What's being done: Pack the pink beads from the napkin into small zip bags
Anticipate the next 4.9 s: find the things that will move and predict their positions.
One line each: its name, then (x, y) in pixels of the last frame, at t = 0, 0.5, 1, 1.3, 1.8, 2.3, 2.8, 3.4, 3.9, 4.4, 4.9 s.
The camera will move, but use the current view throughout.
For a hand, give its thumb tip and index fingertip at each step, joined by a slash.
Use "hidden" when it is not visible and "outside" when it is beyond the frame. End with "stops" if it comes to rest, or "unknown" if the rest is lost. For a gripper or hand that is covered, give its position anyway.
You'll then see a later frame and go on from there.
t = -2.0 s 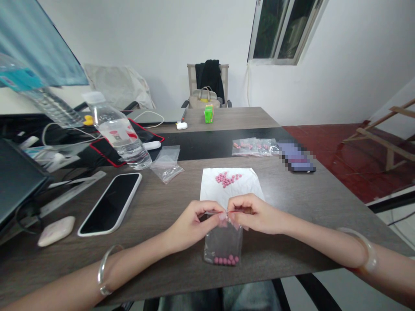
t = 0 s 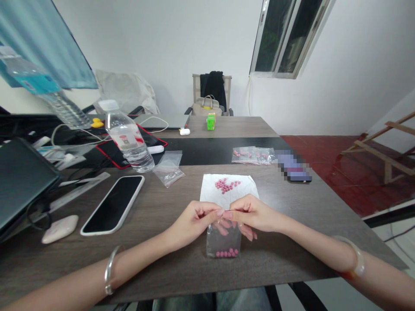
small clear zip bag: (224, 236) (232, 191) (235, 147) (235, 152) stops
small clear zip bag: (169, 175) (169, 175) (169, 175) (169, 175) (168, 173) (166, 171) (219, 213) (223, 216) (223, 218) (218, 216) (219, 210)
left hand: (229, 214)/(232, 226) (225, 186)/(232, 185) (226, 154)/(237, 153) (219, 165)/(234, 162) (209, 161)/(214, 154) (173, 178)/(169, 181) (219, 206)/(217, 220) (220, 211)/(220, 223) (226, 221)/(226, 209) (228, 228)/(226, 197) (229, 226)/(223, 191)
right hand: (223, 215)/(235, 230) (243, 183)/(235, 191) (243, 154)/(238, 155) (248, 164)/(237, 164) (251, 165)/(238, 160) (242, 177)/(229, 173) (220, 205)/(223, 221) (223, 214)/(226, 220) (223, 210)/(225, 218) (222, 214)/(220, 213) (225, 206)/(228, 200)

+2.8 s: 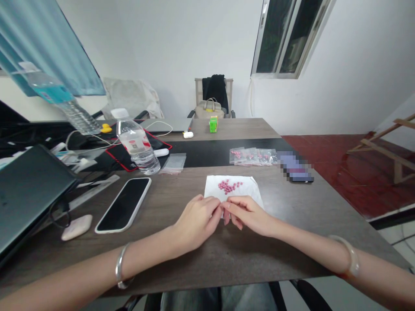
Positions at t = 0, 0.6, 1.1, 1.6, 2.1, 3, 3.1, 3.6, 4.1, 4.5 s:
small clear zip bag: (222, 212) (226, 213) (225, 214) (220, 213) (222, 208) (219, 207) (218, 207) (216, 202) (217, 204) (215, 199)
pink bead: hidden hidden (241, 183) (241, 183) (241, 183) (241, 183) (241, 183) (241, 183) (227, 201) hidden
left hand: (222, 206)/(220, 219) (223, 211)/(223, 221) (229, 220)/(229, 209) (231, 227)/(229, 197) (233, 225)/(226, 191) (226, 219)/(225, 194) (227, 217)/(225, 194) (229, 212)/(223, 190) (232, 218)/(224, 191) (228, 207)/(219, 188)
right hand: (223, 204)/(226, 220) (226, 213)/(229, 219) (226, 209)/(228, 217) (225, 213)/(223, 212) (228, 206)/(231, 200) (225, 221)/(222, 201) (226, 216)/(223, 200) (243, 184)/(240, 183) (231, 201)/(226, 200) (240, 185)/(235, 184)

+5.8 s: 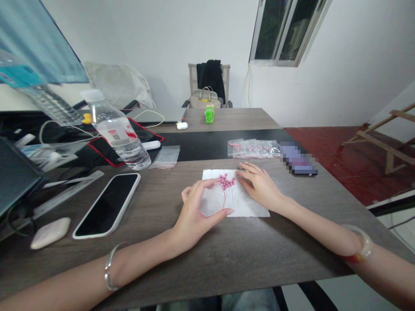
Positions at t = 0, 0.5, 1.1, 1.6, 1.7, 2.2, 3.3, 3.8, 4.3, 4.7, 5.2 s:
pink bead: hidden hidden hidden (236, 177) (230, 188) hidden hidden hidden hidden hidden hidden
left hand: (228, 209)/(218, 186) (230, 213)/(222, 188) (229, 211)/(221, 188) (233, 216)/(223, 189) (233, 216)/(223, 189) (229, 210)/(221, 186) (231, 212)/(221, 185) stops
right hand: (242, 179)/(235, 175) (240, 179)/(237, 180) (241, 181)/(232, 175) (238, 180)/(235, 180) (235, 189)/(230, 189) (234, 184)/(236, 183) (236, 183)/(231, 178) (237, 182)/(235, 181) (234, 184)/(231, 182) (230, 191)/(227, 190) (234, 186)/(231, 187)

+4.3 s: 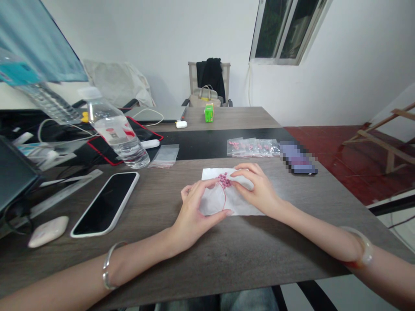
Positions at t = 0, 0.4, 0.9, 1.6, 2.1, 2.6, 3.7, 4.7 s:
small clear zip bag: (213, 200) (213, 201) (214, 203) (219, 208) (226, 213) (222, 211) (224, 215) (225, 223)
left hand: (228, 210)/(219, 185) (230, 211)/(220, 185) (230, 212)/(221, 186) (220, 194)/(222, 194) (218, 194)/(222, 211) (216, 193)/(218, 210) (217, 198)/(218, 213) (224, 207)/(223, 218)
right hand: (233, 183)/(230, 181) (229, 191)/(226, 189) (233, 186)/(230, 186) (235, 198)/(231, 201) (232, 192)/(229, 187) (232, 196)/(227, 189) (230, 204)/(238, 216) (228, 213)/(237, 224)

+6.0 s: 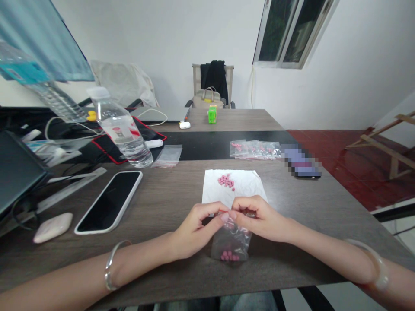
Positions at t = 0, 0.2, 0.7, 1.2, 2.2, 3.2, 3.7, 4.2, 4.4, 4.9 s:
small clear zip bag: (230, 238) (229, 237) (225, 230) (228, 215) (228, 228) (230, 140) (226, 147) stops
small clear zip bag: hidden hidden hidden hidden hidden hidden hidden (170, 149) (169, 150) (165, 161)
left hand: (229, 214)/(233, 226) (228, 210)/(228, 226) (223, 202)/(222, 220) (240, 237)/(234, 229) (224, 204)/(224, 217) (219, 144)/(227, 143) (209, 162)/(226, 155) (185, 162)/(183, 155) (176, 163)/(178, 162) (191, 157)/(186, 162)
right hand: (228, 217)/(239, 228) (228, 216)/(239, 226) (228, 211)/(235, 222) (233, 198)/(238, 210) (228, 205)/(229, 214) (236, 145)/(227, 144) (236, 161)/(226, 153) (246, 162)/(235, 153) (245, 167)/(234, 162) (244, 170)/(238, 170)

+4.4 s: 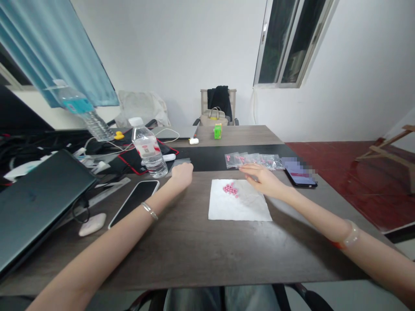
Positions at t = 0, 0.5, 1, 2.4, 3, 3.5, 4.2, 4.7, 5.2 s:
small clear zip bag: (182, 163) (180, 171) (228, 202) (224, 202) (227, 205) (229, 207) (227, 204) stops
left hand: (187, 174)/(189, 173) (201, 168)/(196, 173) (233, 191)/(226, 207) (239, 210)/(230, 193) (227, 202)/(227, 215) (227, 206)/(223, 219) (228, 206)/(228, 217) (233, 219)/(231, 190) (231, 212)/(229, 190)
right hand: (246, 177)/(237, 172) (245, 178)/(240, 179) (229, 206)/(232, 213) (234, 205)/(237, 209) (231, 206)/(232, 213) (235, 206)/(241, 211) (231, 207)/(227, 204) (230, 209)/(227, 195) (236, 197)/(232, 192)

